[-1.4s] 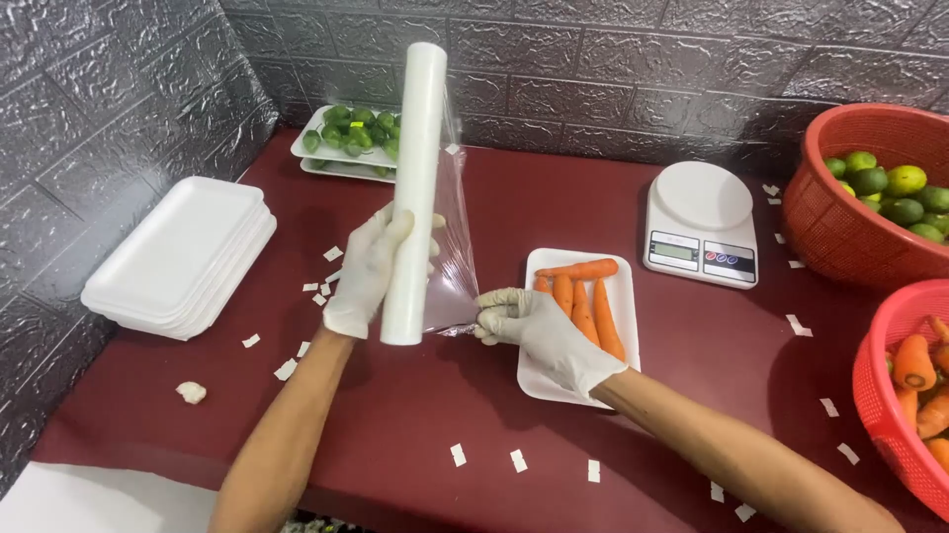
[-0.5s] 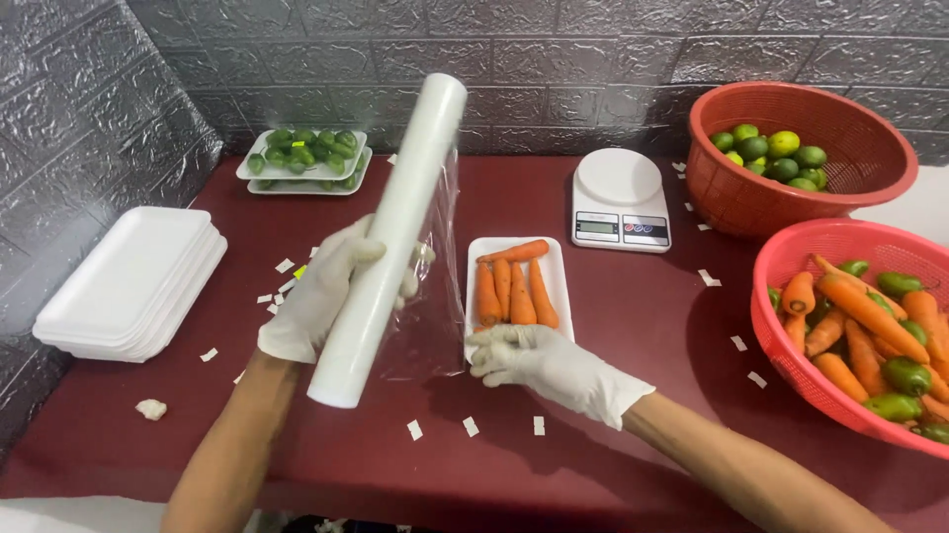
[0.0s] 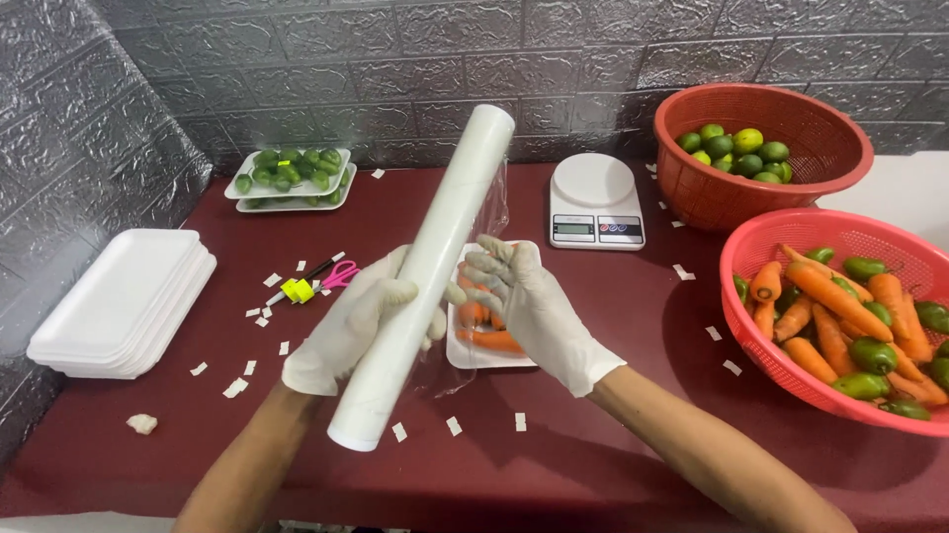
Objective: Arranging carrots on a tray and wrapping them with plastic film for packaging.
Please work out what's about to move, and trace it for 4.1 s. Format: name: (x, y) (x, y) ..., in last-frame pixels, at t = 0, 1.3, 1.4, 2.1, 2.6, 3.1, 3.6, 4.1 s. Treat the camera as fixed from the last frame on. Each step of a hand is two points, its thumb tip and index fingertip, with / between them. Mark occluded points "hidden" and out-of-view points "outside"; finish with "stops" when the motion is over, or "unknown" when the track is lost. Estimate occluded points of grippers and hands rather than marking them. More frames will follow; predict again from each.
roll of clear plastic film: (430, 272) (437, 262) (438, 259) (443, 267) (427, 270) (419, 273) (397, 245) (365, 248)
left hand: (426, 286)/(456, 258) (460, 278)/(458, 254) (459, 272)/(462, 253) (465, 247)/(467, 249) (443, 233)/(455, 236) (429, 227)/(445, 247) (409, 180)/(440, 201) (401, 163)/(451, 188)
right hand: (518, 235)/(481, 237) (569, 265)/(568, 275) (578, 261)/(574, 272) (613, 260)/(611, 269) (633, 265)/(630, 269) (641, 268)/(636, 272) (595, 291)/(584, 297) (553, 265)/(515, 279)

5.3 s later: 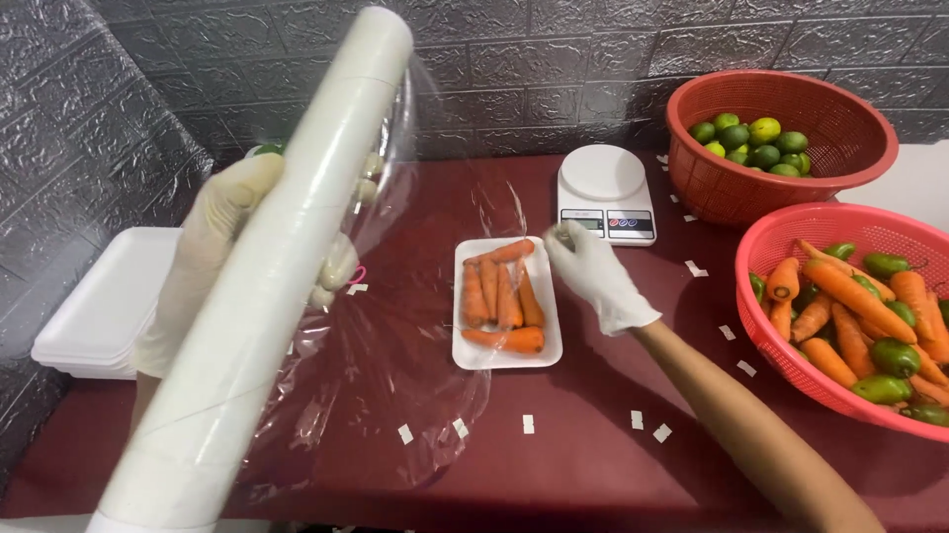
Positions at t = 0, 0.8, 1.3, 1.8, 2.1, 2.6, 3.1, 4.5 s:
roll of clear plastic film: (277, 264) (295, 240) (312, 235) (359, 225) (390, 227) (446, 220) (445, 207) (398, 304)
white foam tray of carrots: (506, 302) (553, 305) (623, 314) (623, 309) (624, 313) (648, 315) stops
left hand: (275, 165)/(367, 198) (296, 162)/(364, 165) (315, 158)/(379, 162) (376, 146)/(411, 172) (411, 162)/(435, 189) (464, 160)/(479, 193) (465, 143)/(484, 181) (405, 277)/(405, 277)
right hand: (551, 239)/(541, 247) (607, 298)/(599, 277) (694, 318)/(700, 299) (542, 350)/(540, 319) (576, 347)/(579, 314) (583, 351)/(590, 325) (580, 336)/(588, 316) (477, 321)/(501, 246)

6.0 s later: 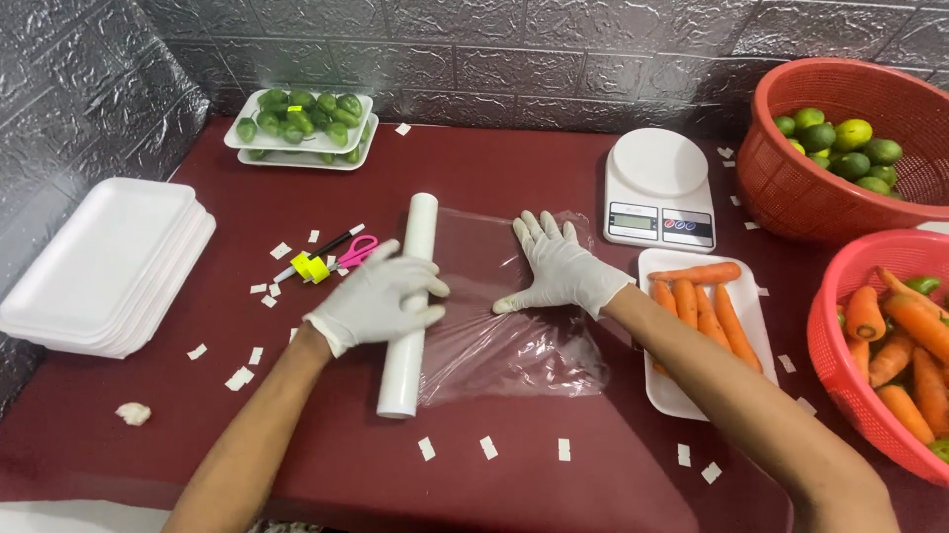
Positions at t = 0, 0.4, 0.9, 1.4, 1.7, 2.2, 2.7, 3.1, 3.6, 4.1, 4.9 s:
left hand: (446, 313)/(446, 289) (409, 308)/(425, 273) (428, 334)/(428, 279) (427, 336)/(428, 279) (428, 339)/(427, 281) (427, 340)/(426, 278) (427, 346)/(427, 278) (428, 347)/(427, 279) (431, 342)/(429, 277) (431, 344)/(429, 287) (429, 344)/(428, 286)
right hand: (495, 314)/(517, 222) (491, 313)/(518, 220) (489, 314)/(522, 220) (527, 381)/(531, 264) (511, 306)/(537, 224) (518, 318)/(536, 226) (585, 389)/(549, 258) (592, 391)/(548, 259) (539, 318)/(551, 226) (472, 306)/(481, 236) (474, 313)/(482, 220)

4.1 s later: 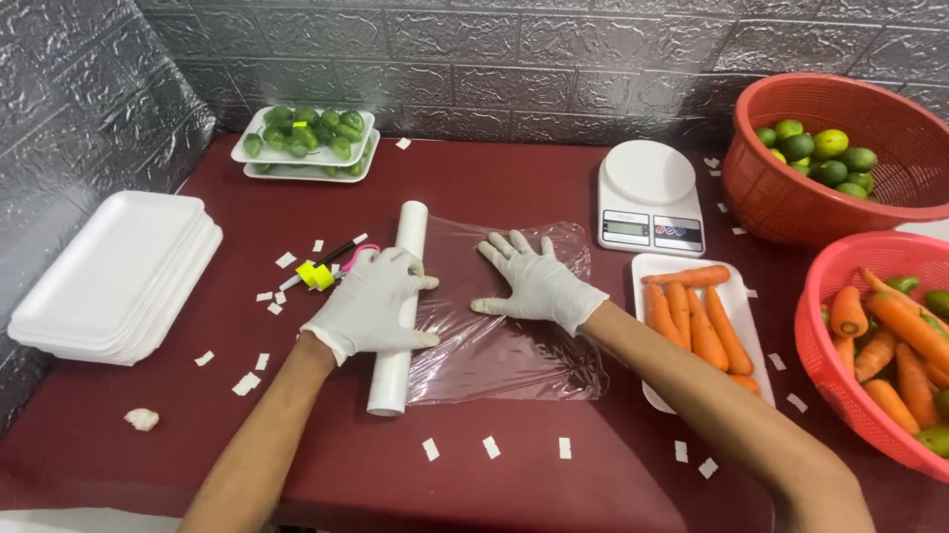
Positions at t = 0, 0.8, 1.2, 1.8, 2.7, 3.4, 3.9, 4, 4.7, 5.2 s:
white foam tray of carrots: (700, 332) (700, 332) (700, 332) (700, 332) (700, 332) (701, 338) (659, 321) (634, 316) (506, 299) (509, 304)
left hand: (433, 347)/(430, 292) (430, 347)/(429, 291) (434, 341)/(435, 290) (439, 337)/(440, 283) (604, 276)/(607, 251) (640, 265)/(639, 267) (602, 249)/(606, 248) (578, 244)/(583, 243) (459, 238)/(462, 239) (459, 245)/(457, 247)
right hand: (473, 309)/(480, 243) (474, 316)/(481, 227) (475, 277)/(490, 223) (464, 362)/(469, 279) (764, 441)/(772, 415) (751, 428)/(758, 414) (714, 408)/(718, 399) (685, 404)/(690, 395) (551, 367)/(567, 374) (557, 382)/(556, 372)

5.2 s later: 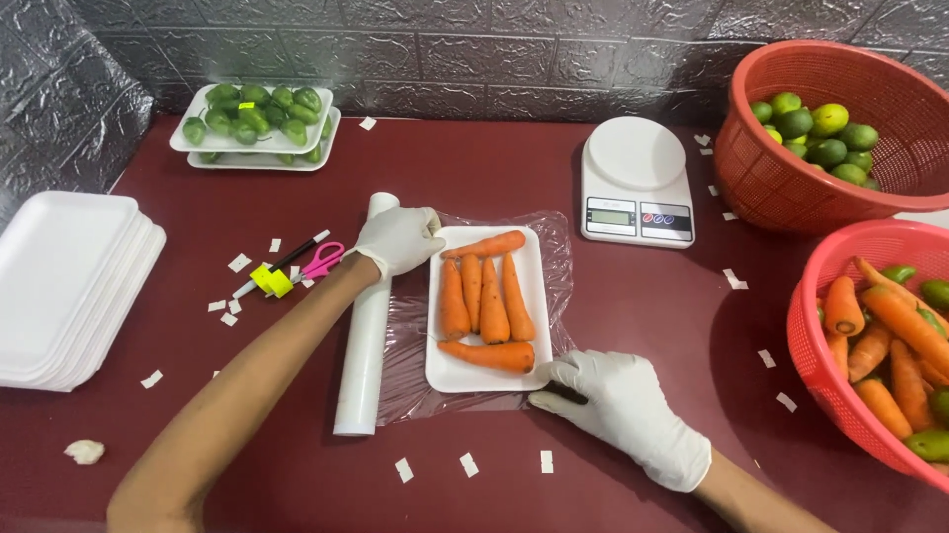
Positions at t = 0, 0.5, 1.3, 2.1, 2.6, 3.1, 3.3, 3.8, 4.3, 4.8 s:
left hand: (433, 242)/(432, 242) (436, 240)/(436, 242) (443, 243)/(438, 236) (482, 215)/(487, 206) (430, 229)/(425, 192) (411, 230)/(396, 189) (433, 295)/(430, 262) (450, 419)/(418, 420) (446, 393)/(424, 412) (447, 398)/(432, 412)
right hand: (540, 392)/(539, 381) (547, 385)/(537, 379) (585, 404)/(584, 398) (583, 376)/(586, 356) (589, 384)/(583, 349) (595, 382)/(588, 359) (598, 378)/(592, 359) (587, 394)/(605, 390) (581, 387)/(584, 379) (593, 372)/(593, 372)

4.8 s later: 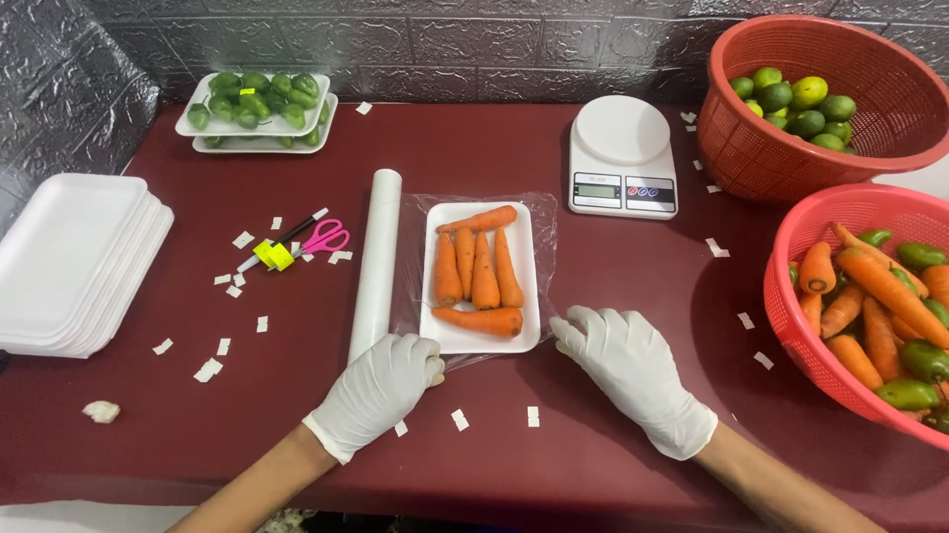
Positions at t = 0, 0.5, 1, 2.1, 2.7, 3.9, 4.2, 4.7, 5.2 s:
left hand: (437, 358)/(423, 372) (426, 355)/(415, 368) (421, 364)/(416, 377) (426, 383)/(412, 387) (440, 194)/(449, 185) (450, 186)/(451, 194) (447, 181)/(448, 188) (450, 179)/(447, 189) (451, 186)/(448, 170)
right hand: (576, 333)/(575, 331) (574, 358)/(571, 327) (584, 375)/(575, 327) (567, 314)/(561, 256) (516, 218)/(517, 190) (502, 239)/(525, 192) (500, 242)/(524, 194) (496, 238)/(530, 192) (505, 234)/(525, 191)

